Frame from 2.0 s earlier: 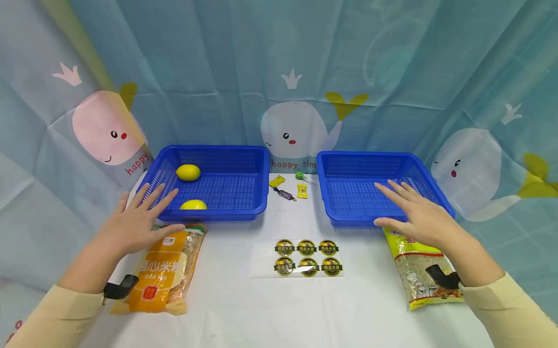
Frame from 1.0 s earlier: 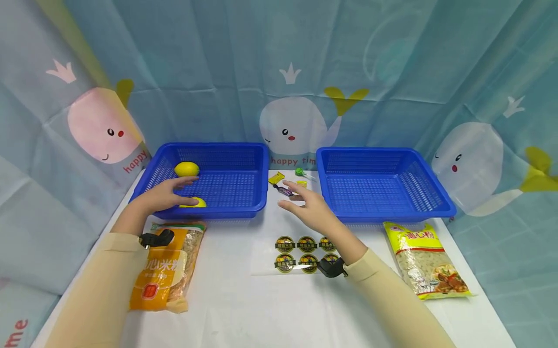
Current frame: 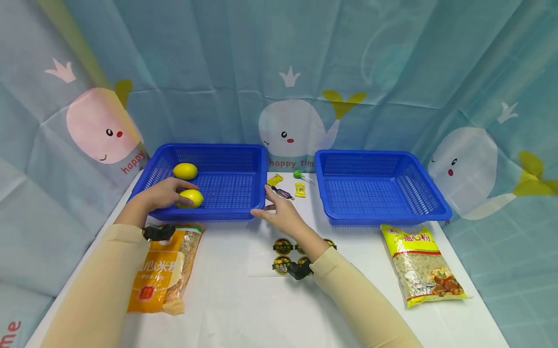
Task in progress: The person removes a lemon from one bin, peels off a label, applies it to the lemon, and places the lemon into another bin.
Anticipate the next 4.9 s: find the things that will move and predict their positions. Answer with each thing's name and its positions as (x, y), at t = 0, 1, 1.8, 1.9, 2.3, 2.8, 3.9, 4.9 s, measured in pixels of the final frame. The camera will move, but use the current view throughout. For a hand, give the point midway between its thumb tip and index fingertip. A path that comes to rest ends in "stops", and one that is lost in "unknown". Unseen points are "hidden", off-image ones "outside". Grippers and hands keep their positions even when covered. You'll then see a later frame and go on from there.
yellow lemon: (189, 198) (205, 200) (264, 221) (269, 222) (286, 225) (293, 225) (291, 217) (291, 217)
left hand: (188, 197) (203, 196) (262, 216) (266, 218) (276, 227) (284, 227) (282, 219) (284, 217)
right hand: (252, 197) (258, 195) (270, 216) (274, 218) (288, 221) (293, 224) (290, 214) (292, 216)

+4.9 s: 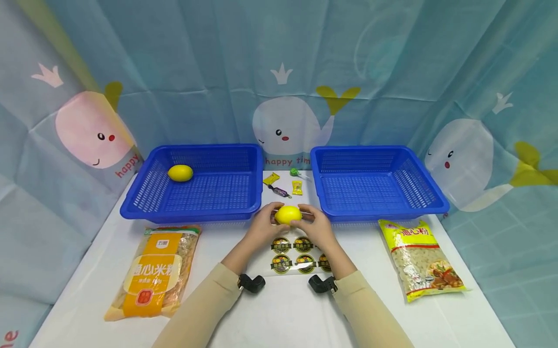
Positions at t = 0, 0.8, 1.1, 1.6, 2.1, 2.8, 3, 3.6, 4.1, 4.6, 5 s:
left hand: (282, 216) (282, 217) (283, 219) (282, 216) (281, 220) (281, 216) (281, 217) (283, 220) (283, 218) (269, 223) (267, 241)
right hand: (289, 214) (287, 214) (285, 215) (286, 212) (286, 214) (288, 212) (288, 213) (288, 215) (289, 215) (299, 229) (294, 252)

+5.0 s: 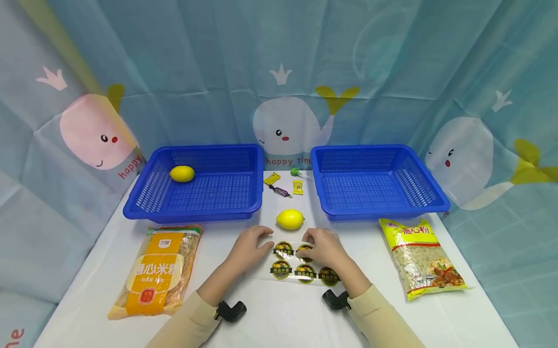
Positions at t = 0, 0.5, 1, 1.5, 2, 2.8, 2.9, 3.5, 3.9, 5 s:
yellow lemon: (290, 219) (290, 219) (290, 219) (290, 219) (290, 219) (290, 219) (290, 219) (291, 220) (288, 221) (290, 235)
round black and gold label: (283, 250) (282, 244) (282, 245) (281, 244) (282, 248) (271, 243) (271, 243) (269, 242) (269, 241) (275, 237)
right hand: (295, 251) (292, 247) (291, 244) (290, 243) (290, 244) (295, 244) (295, 243) (292, 213) (283, 217) (283, 234)

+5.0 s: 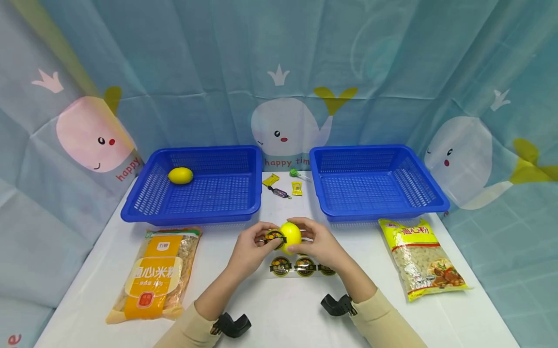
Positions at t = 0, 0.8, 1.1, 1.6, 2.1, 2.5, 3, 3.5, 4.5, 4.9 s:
round black and gold label: (275, 239) (275, 241) (275, 241) (275, 239) (281, 240) (286, 237) (288, 234) (290, 233) stops
right hand: (282, 236) (283, 237) (282, 238) (281, 236) (285, 230) (288, 227) stops

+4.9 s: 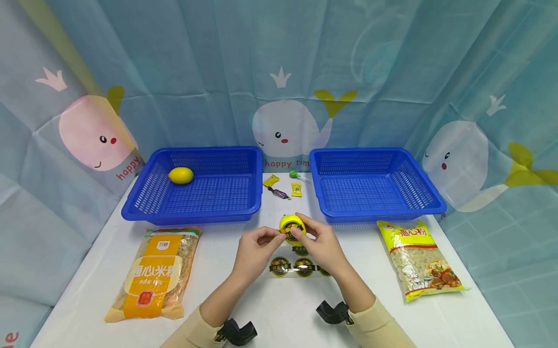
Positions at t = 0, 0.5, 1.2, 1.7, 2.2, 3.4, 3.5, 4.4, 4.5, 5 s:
right hand: (287, 224) (286, 224) (286, 225) (283, 228) (290, 221) (291, 220) (291, 220) (293, 222) (294, 222) (298, 219)

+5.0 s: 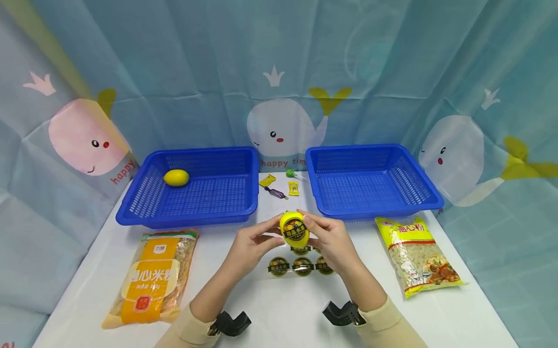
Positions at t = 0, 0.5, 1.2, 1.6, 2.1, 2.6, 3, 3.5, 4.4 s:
yellow lemon: (294, 230) (295, 240) (290, 231) (292, 231) (304, 226) (328, 201) (333, 205) (341, 191) (341, 191)
round black and gold label: (295, 229) (294, 238) (289, 227) (292, 227) (305, 222) (328, 196) (333, 196) (341, 195) (341, 195)
left hand: (278, 229) (288, 241) (285, 233) (287, 231) (300, 225) (323, 199) (328, 195) (324, 200) (293, 200)
right hand: (295, 218) (297, 220) (387, 185) (428, 182) (424, 194) (425, 193) (425, 193) (425, 193) (427, 182)

